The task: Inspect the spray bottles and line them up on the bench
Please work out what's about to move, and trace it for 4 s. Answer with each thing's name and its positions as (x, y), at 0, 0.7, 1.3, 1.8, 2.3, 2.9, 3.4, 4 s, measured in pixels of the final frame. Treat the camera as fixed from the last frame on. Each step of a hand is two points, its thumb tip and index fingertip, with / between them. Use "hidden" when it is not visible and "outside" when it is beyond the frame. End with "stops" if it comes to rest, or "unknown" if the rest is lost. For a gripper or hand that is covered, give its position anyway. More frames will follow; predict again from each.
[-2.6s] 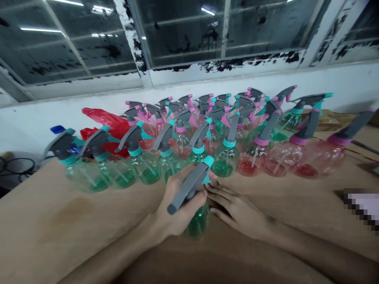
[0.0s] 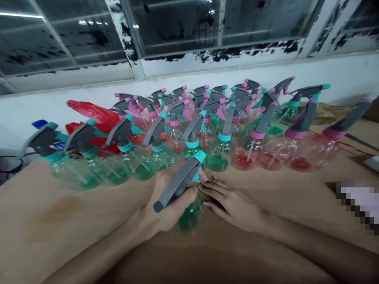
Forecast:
left hand: (194, 185)/(204, 181) (196, 186)/(211, 169) stops
right hand: (209, 204)/(197, 189) (211, 205)/(202, 189) (221, 205)/(211, 188) stops

